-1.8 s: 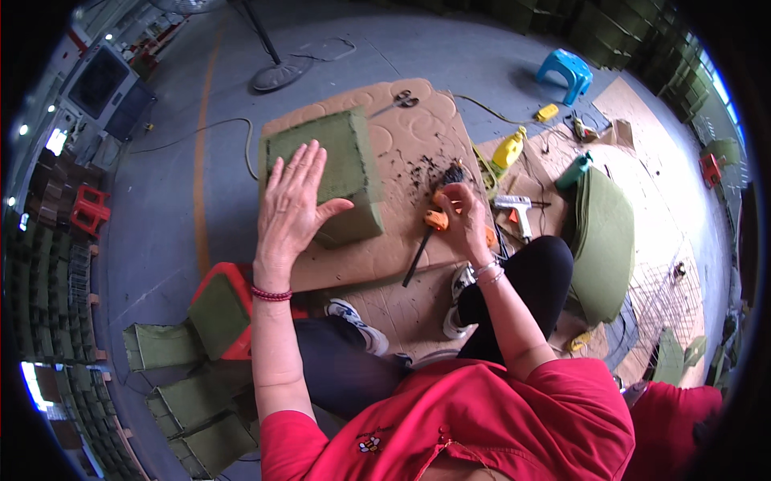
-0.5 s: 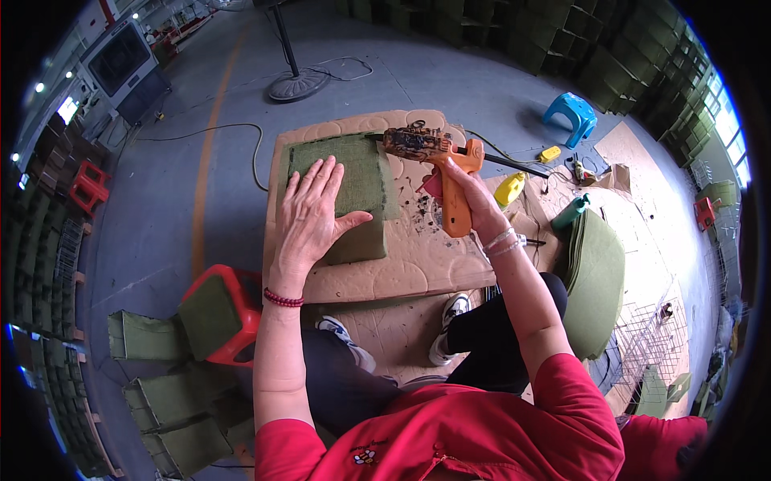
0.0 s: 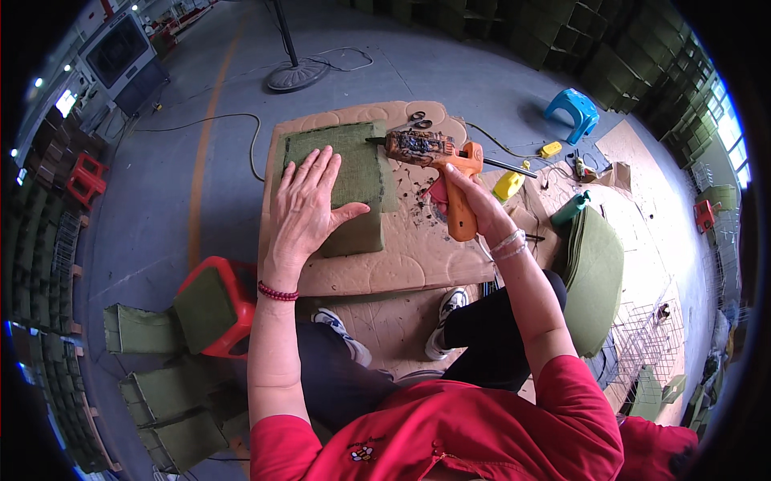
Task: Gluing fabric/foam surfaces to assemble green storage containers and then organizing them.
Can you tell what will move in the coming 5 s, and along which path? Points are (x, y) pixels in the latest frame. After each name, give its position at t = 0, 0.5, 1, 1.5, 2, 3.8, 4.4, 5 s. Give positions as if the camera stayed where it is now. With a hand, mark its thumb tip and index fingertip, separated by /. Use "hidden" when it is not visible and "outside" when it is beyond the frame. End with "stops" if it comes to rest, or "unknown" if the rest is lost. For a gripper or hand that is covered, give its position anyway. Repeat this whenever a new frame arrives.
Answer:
orange hot glue gun: (443, 165) (455, 195) (465, 195) (441, 150) (457, 152) (410, 241) (471, 229) (452, 227)
right hand: (448, 165)/(440, 173) (457, 197)/(450, 206) (472, 200)/(458, 206) (444, 153)/(438, 162) (466, 156)/(455, 160) (404, 259)/(397, 247) (466, 226)/(459, 228) (449, 226)/(440, 233)

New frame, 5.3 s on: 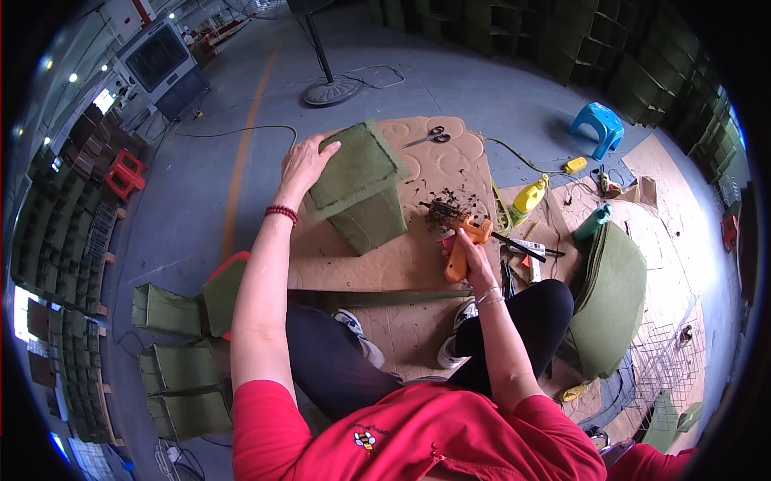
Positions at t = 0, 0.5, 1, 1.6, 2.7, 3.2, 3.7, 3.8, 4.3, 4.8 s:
green fabric container with glued base: (359, 186) (364, 191) (364, 190) (358, 193) (405, 191) (298, 211) (211, 237) (195, 244) (185, 288) (191, 291)
left hand: (342, 143)/(322, 137) (311, 170)/(308, 173) (317, 181)/(313, 173) (315, 183)/(313, 177) (350, 213)/(361, 214) (236, 224)/(250, 213) (150, 283)/(158, 272) (142, 293)/(150, 283) (135, 288)/(134, 289) (185, 267)/(178, 270)
right hand: (462, 231)/(454, 238) (476, 235)/(489, 241) (394, 208)/(398, 227) (353, 200)/(369, 163) (402, 220)/(415, 169) (334, 345)/(308, 330) (357, 360)/(339, 353) (360, 360)/(343, 353) (368, 355)/(352, 347) (374, 345)/(363, 339)

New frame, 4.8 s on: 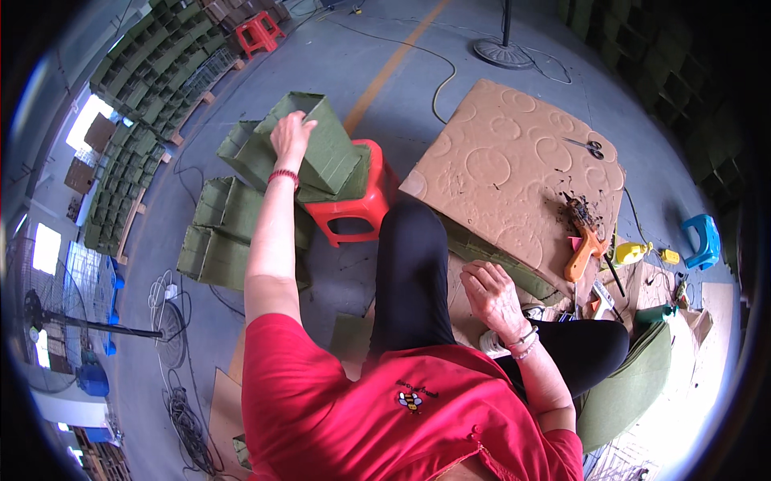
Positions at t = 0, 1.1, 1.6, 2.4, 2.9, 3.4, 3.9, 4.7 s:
green fabric container with glued base: (311, 144) (180, 182) (181, 180) (265, 227) (307, 263) (322, 270) stops
left hand: (311, 122)/(300, 123) (169, 152)/(156, 149) (179, 150)/(166, 147) (221, 203)/(219, 217) (322, 274)/(316, 275) (345, 174)/(336, 161) (522, 204)/(536, 194) (519, 246)/(534, 239)
right hand: (471, 288)/(467, 278) (463, 289)/(459, 283) (474, 286)/(473, 283) (474, 291)/(472, 287) (478, 293)/(477, 290) (530, 287)/(532, 285) (569, 261)/(579, 273) (511, 266)/(516, 265)

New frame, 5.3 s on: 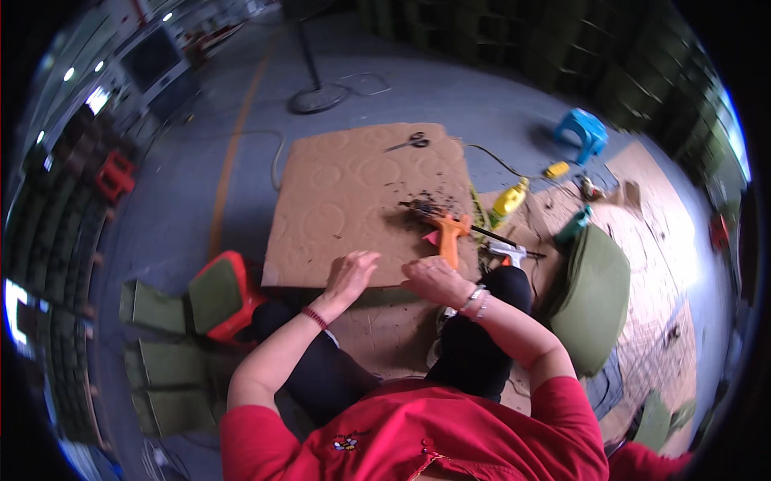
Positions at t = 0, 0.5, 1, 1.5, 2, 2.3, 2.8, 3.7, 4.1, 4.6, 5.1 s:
pair of green fabric container sleeves: (171, 387) (171, 387) (171, 387) (171, 387) (171, 387) (171, 387) (172, 395) outside outside (122, 463) (117, 376)
left hand: (376, 265)/(379, 258) (381, 285)/(388, 269) (391, 286)/(393, 264) (347, 288)/(348, 281) outside outside (172, 383)/(185, 400) outside outside (128, 469)/(133, 476) (119, 381)/(121, 387)
right hand: (405, 286)/(415, 278) (417, 287)/(419, 280) (414, 276)/(412, 272) (396, 309)/(401, 312) (427, 246)/(434, 246) (290, 258)/(297, 262) (183, 295)/(188, 296) (233, 269)/(238, 261) (227, 314)/(233, 313) (169, 334)/(178, 330) (162, 318)/(168, 316)

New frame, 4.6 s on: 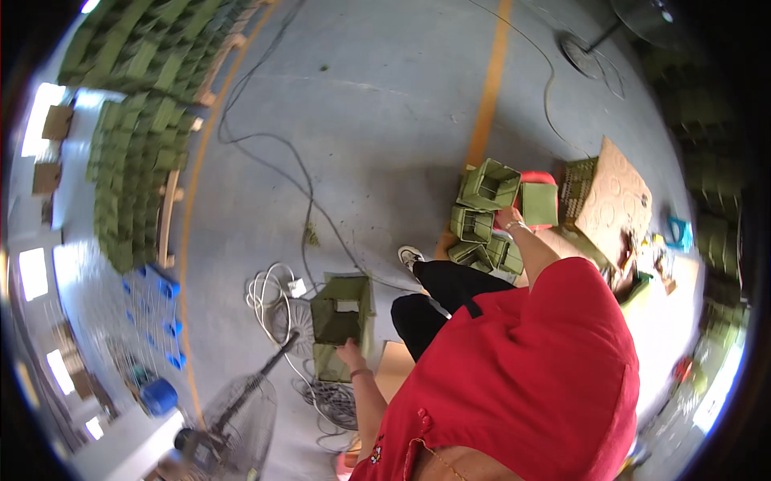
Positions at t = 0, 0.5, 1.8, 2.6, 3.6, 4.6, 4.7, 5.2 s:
green fabric container with glued base: (506, 254) (506, 254) (506, 254) (506, 254) (506, 254) (506, 254) (506, 254) (508, 237)
pair of green fabric container sleeves: (341, 327) (347, 215) (371, 212) (387, 248) (399, 234) (405, 232) (414, 233) (411, 241)
green fabric container sleeve: (492, 185) (510, 190) (413, 195) (419, 245) (420, 266) (422, 269) (426, 272) (430, 278)
green fabric container: hidden (479, 177) (479, 177) (479, 177) (443, 201) (408, 155) stops
green fabric container: (472, 224) (472, 224) (472, 224) (472, 224) (471, 228) (439, 184) stops
green fabric container: (472, 255) (472, 255) (472, 255) (472, 255) (472, 255) (472, 255) (472, 255) (486, 265)
left hand: (354, 333)/(354, 339) (353, 221)/(345, 227) (363, 216)/(377, 193) (465, 194)/(469, 183) (454, 218)/(449, 212) (483, 245)/(502, 237) (491, 258)/(509, 258) (494, 247)/(494, 248)
right hand: (501, 215)/(507, 214) (492, 195)/(498, 197) (391, 220)/(396, 197) (384, 258)/(384, 252) (393, 262)/(394, 257) (400, 256)/(398, 256) (403, 256)/(402, 254) (404, 264)/(408, 261)

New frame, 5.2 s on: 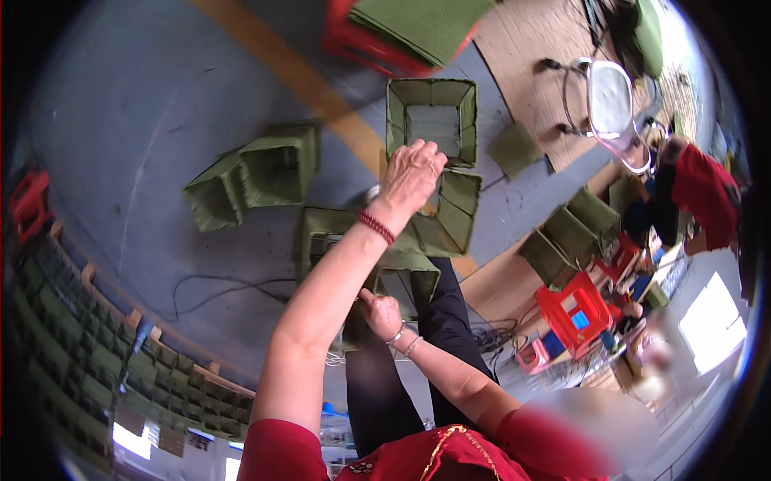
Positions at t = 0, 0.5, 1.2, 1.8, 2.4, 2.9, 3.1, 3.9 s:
green fabric container with glued base: (430, 121) (175, 362) (270, 396) (291, 395) (288, 424) (313, 423) (320, 423) (262, 442)
pair of green fabric container sleeves: (337, 271) (342, 308) (334, 143) (149, 327) (122, 372) (158, 390) (154, 376) (140, 411)
green fabric container sleeve: (404, 283) (409, 270) (406, 19) (111, 312) (98, 363) (130, 388) (128, 395) (124, 412)
green fabric container: (448, 213) (133, 366) (318, 409) (336, 408) (321, 434) (297, 435) (289, 435) (262, 435)
left hand: (429, 167)/(431, 166) (176, 393)/(174, 388) (301, 411)/(301, 411) (312, 406)/(315, 402) (310, 433)/(315, 431) (312, 431)/(317, 430) (308, 425)/(313, 424) (276, 450)/(274, 449)
right hand: (362, 304)/(362, 298) (384, 306)/(378, 300) (420, 123)/(410, 116) (82, 251)/(87, 236) (107, 370)/(102, 363) (142, 389)/(140, 387) (150, 377)/(147, 373) (134, 412)/(128, 408)

